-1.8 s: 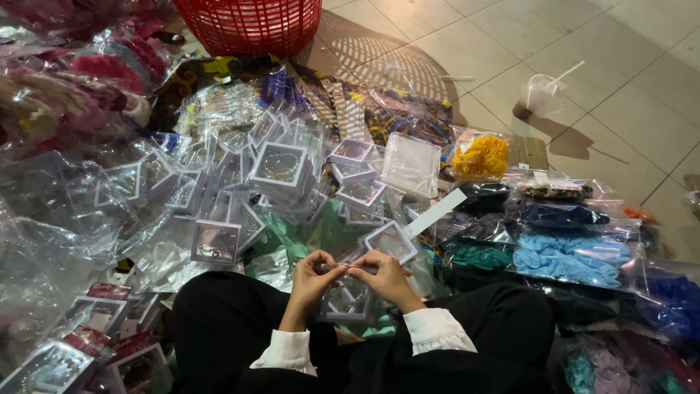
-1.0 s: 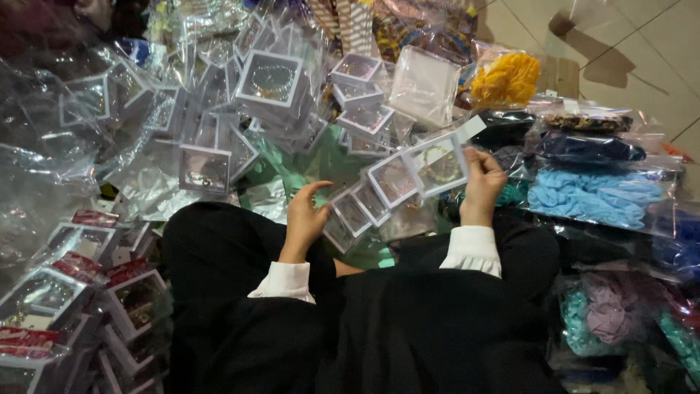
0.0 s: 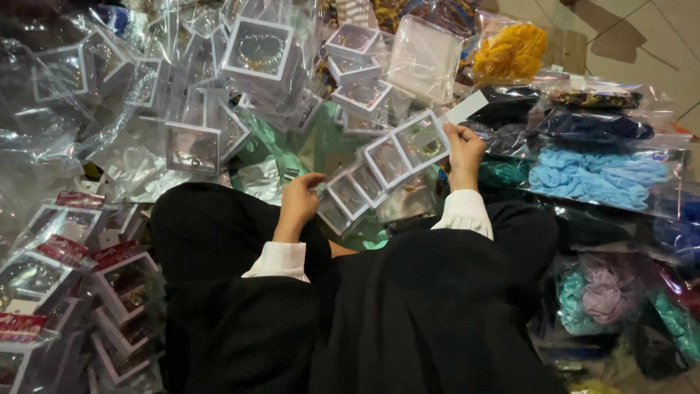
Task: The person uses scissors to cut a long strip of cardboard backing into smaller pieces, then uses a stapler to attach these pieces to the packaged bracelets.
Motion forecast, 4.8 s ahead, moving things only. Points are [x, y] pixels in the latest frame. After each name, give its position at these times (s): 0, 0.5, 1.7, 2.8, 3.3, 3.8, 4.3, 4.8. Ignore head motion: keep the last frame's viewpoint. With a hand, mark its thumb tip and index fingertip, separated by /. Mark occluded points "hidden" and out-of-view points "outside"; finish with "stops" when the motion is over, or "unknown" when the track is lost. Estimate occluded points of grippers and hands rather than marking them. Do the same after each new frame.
cardboard strip with attached bracelet boxes: [374, 175] [374, 178] [384, 181] [401, 192] [390, 210] [381, 212] stops
bagged white-framed bracelet box: [422, 140] [424, 141] [408, 149] [387, 179] [381, 195] [370, 201] stops
small metal stapler with orange tip: hidden hidden hidden hidden hidden [411, 146] [410, 141] [394, 156]
left hand: [314, 193]/[326, 177] [316, 202]/[321, 188] [377, 146]/[392, 134] [397, 145]/[394, 137] [380, 160]/[378, 155] [369, 164]/[367, 156] stops
right hand: [446, 123]/[447, 126] [448, 123]/[449, 126] [426, 117]/[430, 119] [395, 145]/[413, 144] [401, 171]/[400, 170] [402, 145]/[408, 148] [397, 151]/[405, 124] [378, 166]/[390, 158]

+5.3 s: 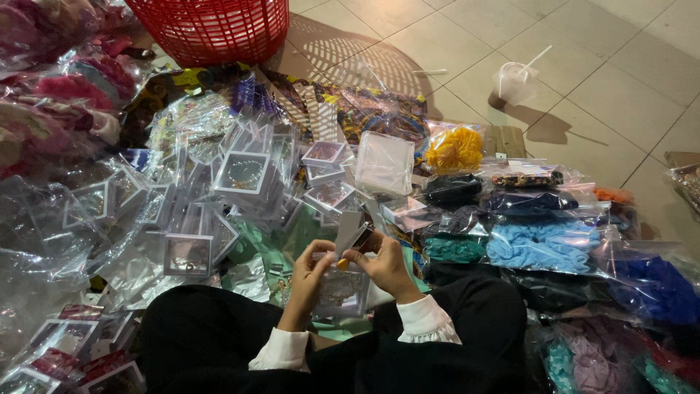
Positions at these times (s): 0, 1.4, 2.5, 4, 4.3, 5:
cardboard strip with attached bracelet boxes: [338, 300] [339, 289] [338, 297] [366, 263] [361, 258] [356, 258]
bagged white-framed bracelet box: [341, 292] [341, 278] [337, 291] [387, 236] [383, 237] [378, 238]
small metal stapler with orange tip: [355, 244] [361, 235] [377, 241] hidden hidden hidden
left hand: [334, 256]/[336, 249] [335, 244]/[342, 239] [336, 266]/[336, 253] [344, 294]/[339, 295] [320, 281]/[310, 281] [302, 290]/[329, 270]
right hand: [342, 253]/[352, 248] [349, 242]/[355, 235] [383, 244]/[385, 244] [417, 212]/[421, 212] [410, 217]/[414, 215] [411, 218]/[420, 214]

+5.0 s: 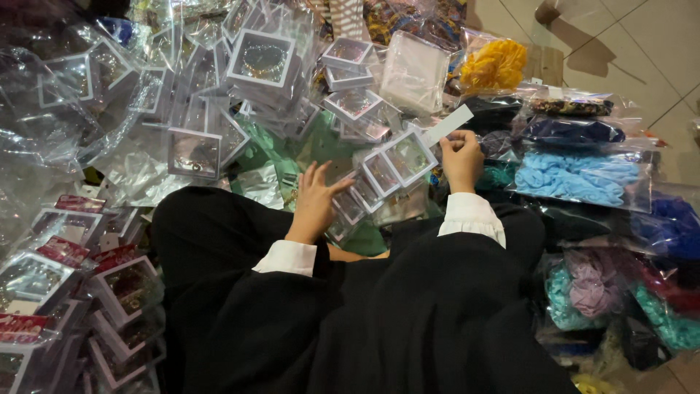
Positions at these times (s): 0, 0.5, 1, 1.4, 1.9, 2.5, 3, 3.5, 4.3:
cardboard strip with attached bracelet boxes: [378, 178] [378, 177] [377, 177] [380, 176] [372, 190] [370, 189] [389, 186] stops
bagged white-framed bracelet box: [353, 104] [353, 104] [353, 104] [353, 104] [353, 104] [360, 115] [373, 184] [343, 177] [354, 210]
left hand: [323, 205]/[351, 187] [328, 204]/[354, 190] [328, 204]/[356, 190] [333, 207]/[355, 188] [336, 207]/[357, 184] [331, 198]/[350, 176] [328, 172]/[351, 179] [329, 174]/[324, 166] [348, 177]/[348, 173]
right hand: [443, 141]/[452, 138] [443, 141]/[451, 138] [444, 141]/[452, 138] [457, 134]/[471, 127] [357, 164]/[355, 147] [381, 139]/[377, 138] [401, 182]/[401, 186] [406, 164]/[404, 138] [369, 176]/[366, 182]

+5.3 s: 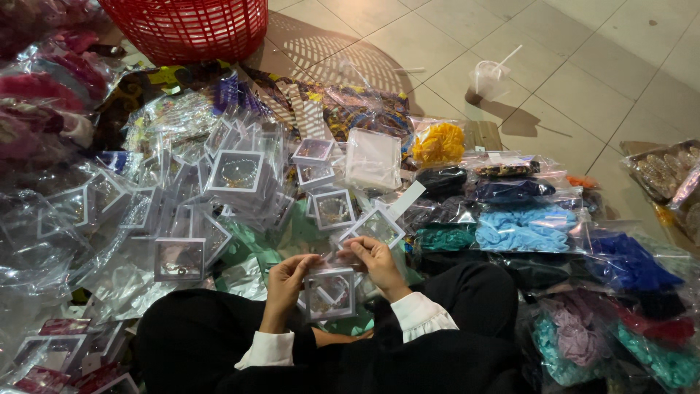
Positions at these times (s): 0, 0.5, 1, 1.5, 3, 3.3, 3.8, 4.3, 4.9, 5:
cardboard strip with attached bracelet boxes: [350, 260] [350, 260] [350, 260] [350, 260] [350, 260] [350, 260] [351, 252] [338, 259] [333, 278] [332, 280]
bagged white-framed bracelet box: [330, 293] [329, 298] [334, 297] [333, 296] [328, 293] [336, 278] [393, 214] [371, 232] [351, 270] [349, 273]
left hand: [313, 257]/[319, 255] [311, 256]/[316, 251] [308, 261]/[317, 251] [315, 265]/[316, 262] [321, 266]/[307, 268] [320, 259]/[306, 246] [307, 257]/[297, 252] [339, 243]/[320, 220] [346, 241]/[342, 235] [346, 239]/[343, 236]
right hand: [351, 243]/[343, 243] [347, 253]/[337, 247] [357, 256]/[343, 249] [355, 259]/[342, 252] [331, 270]/[330, 260] [342, 253]/[344, 252] [411, 200]/[414, 199] [383, 207]/[391, 207] [357, 241]/[363, 235] [355, 243]/[362, 236]

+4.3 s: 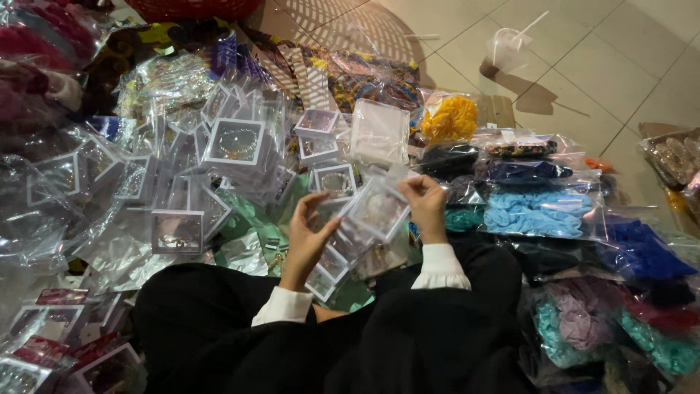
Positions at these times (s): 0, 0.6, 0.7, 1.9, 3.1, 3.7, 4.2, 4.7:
cardboard strip with attached bracelet boxes: [348, 239] [345, 263] [344, 265] [333, 268] [342, 270] [344, 268] [347, 263] [346, 261]
bagged white-framed bracelet box: [378, 209] [358, 249] [357, 252] [337, 260] [344, 260] [346, 259] [348, 256] [349, 254]
small metal stapler with orange tip: hidden hidden hidden [394, 186] [356, 216] [360, 217] stops
left hand: [346, 220]/[327, 196] [354, 219]/[350, 213] [355, 217]/[351, 213] [331, 234]/[329, 227] [339, 228]/[337, 222] [357, 242]/[346, 227] [338, 225]/[345, 220] [354, 235]/[351, 224]
right hand: [392, 184]/[400, 185] [366, 220]/[372, 214] [364, 221]/[372, 215] [391, 189]/[389, 184] [342, 229]/[351, 217] [346, 228]/[358, 221] [345, 225]/[352, 214] [349, 222]/[357, 220]

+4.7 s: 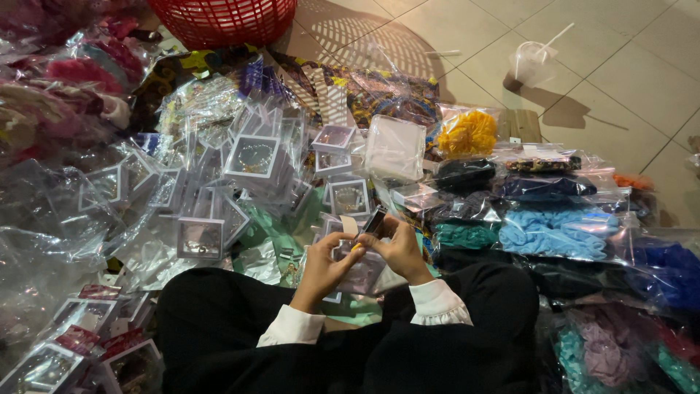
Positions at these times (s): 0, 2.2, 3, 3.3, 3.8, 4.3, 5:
cardboard strip with attached bracelet boxes: [351, 276] outside hidden hidden hidden hidden hidden
small metal stapler with orange tip: [370, 228] [371, 230] [368, 255] [350, 265] stops
left hand: [362, 251]/[360, 239] outside [122, 378]/[116, 366] [187, 296]/[188, 303] [326, 271]/[328, 248] [316, 269]/[311, 247] [323, 272]/[316, 246]
right hand: [357, 237]/[367, 235] [394, 197]/[399, 195] [379, 250]/[396, 244] [380, 236]/[387, 233] [393, 213]/[392, 209] [388, 216]/[394, 211] [392, 209]/[400, 206]

